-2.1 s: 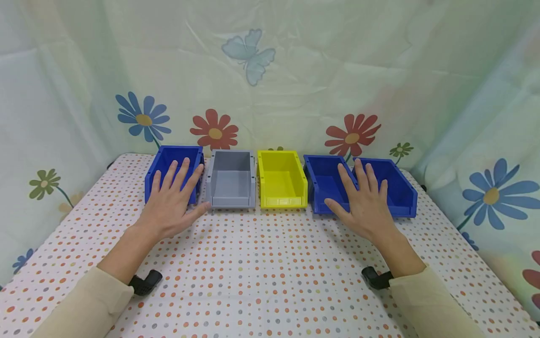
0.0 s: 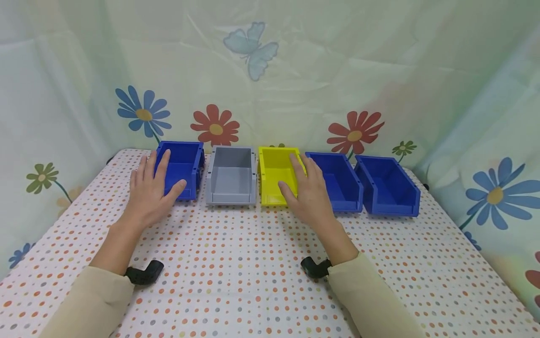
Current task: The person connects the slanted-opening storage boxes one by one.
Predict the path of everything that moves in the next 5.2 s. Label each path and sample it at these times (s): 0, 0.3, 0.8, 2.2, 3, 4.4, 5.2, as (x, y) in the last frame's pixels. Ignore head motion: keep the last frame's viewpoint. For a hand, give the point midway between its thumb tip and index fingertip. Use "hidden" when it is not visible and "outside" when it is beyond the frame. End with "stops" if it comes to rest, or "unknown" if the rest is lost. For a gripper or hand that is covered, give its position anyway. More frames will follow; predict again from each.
gray plastic storage bin: (232, 176) (232, 176) (232, 176) (230, 175) (226, 170) (228, 163) (230, 161)
left hand: (187, 165) (175, 163) (165, 167) unknown
right hand: (297, 169) (286, 169) (275, 169) (260, 172) (259, 170) (262, 165) (263, 158)

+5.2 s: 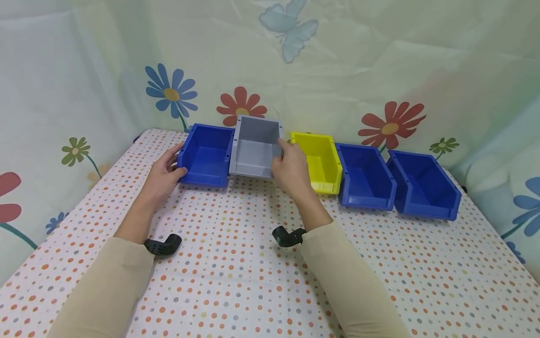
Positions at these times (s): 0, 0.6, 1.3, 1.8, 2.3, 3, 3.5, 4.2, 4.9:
gray plastic storage bin: (256, 148) (256, 148) (259, 148) (259, 147) (262, 147) (257, 161) (257, 161) (259, 151) (261, 146)
right hand: (290, 148) (284, 143) (238, 150) (240, 151) (246, 143) (269, 152) (288, 155) (294, 151) (296, 148)

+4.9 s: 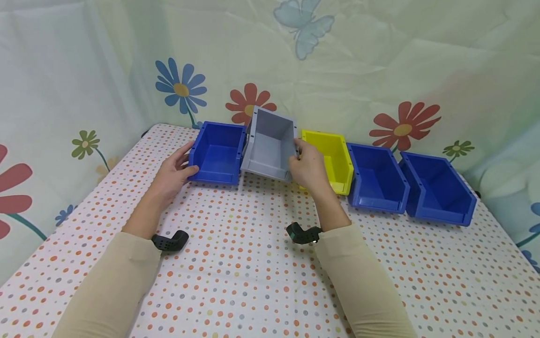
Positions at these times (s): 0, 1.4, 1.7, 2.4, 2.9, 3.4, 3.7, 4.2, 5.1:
right hand: (306, 147) (306, 147) (305, 148) (302, 142) (256, 140) (251, 144) (251, 144) (250, 145) (250, 150)

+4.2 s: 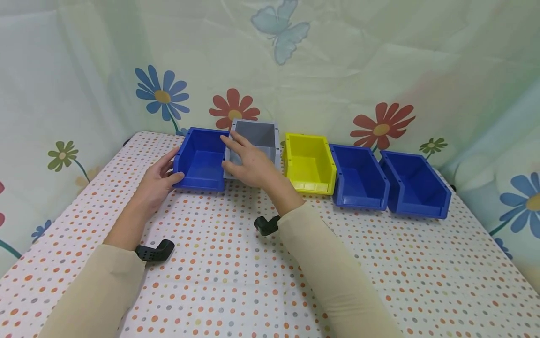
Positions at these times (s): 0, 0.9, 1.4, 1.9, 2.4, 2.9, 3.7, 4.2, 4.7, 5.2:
gray plastic storage bin: (254, 151) (253, 154) (253, 155) (253, 156) (253, 158) (253, 159) (252, 163) stops
right hand: (234, 149) (235, 155) (234, 156) (234, 157) (234, 158) (235, 160) (235, 163) (251, 150) (269, 146) (288, 145)

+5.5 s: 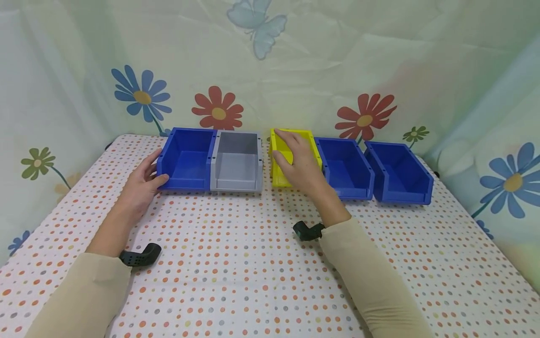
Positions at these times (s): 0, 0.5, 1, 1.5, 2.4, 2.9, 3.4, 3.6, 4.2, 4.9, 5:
yellow plastic storage bin: (295, 159) (295, 159) (295, 159) (295, 159) (293, 159) (293, 159) (293, 159) (293, 159) (296, 151) (293, 146) (292, 147)
right hand: (285, 141) (303, 143) (308, 151) (302, 158) (306, 157) (325, 154) (325, 157) (324, 157) (328, 151) stops

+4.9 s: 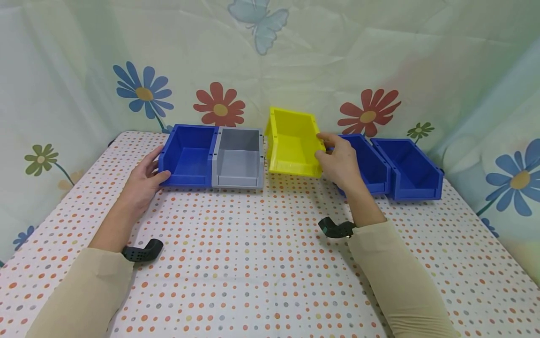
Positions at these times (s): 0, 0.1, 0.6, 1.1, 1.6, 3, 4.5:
yellow plastic storage bin: (294, 143) (293, 144) (293, 144) (291, 145) (289, 146) (291, 149) (288, 157)
right hand: (330, 144) (330, 144) (328, 145) (326, 144) (308, 140) (272, 156) (272, 165)

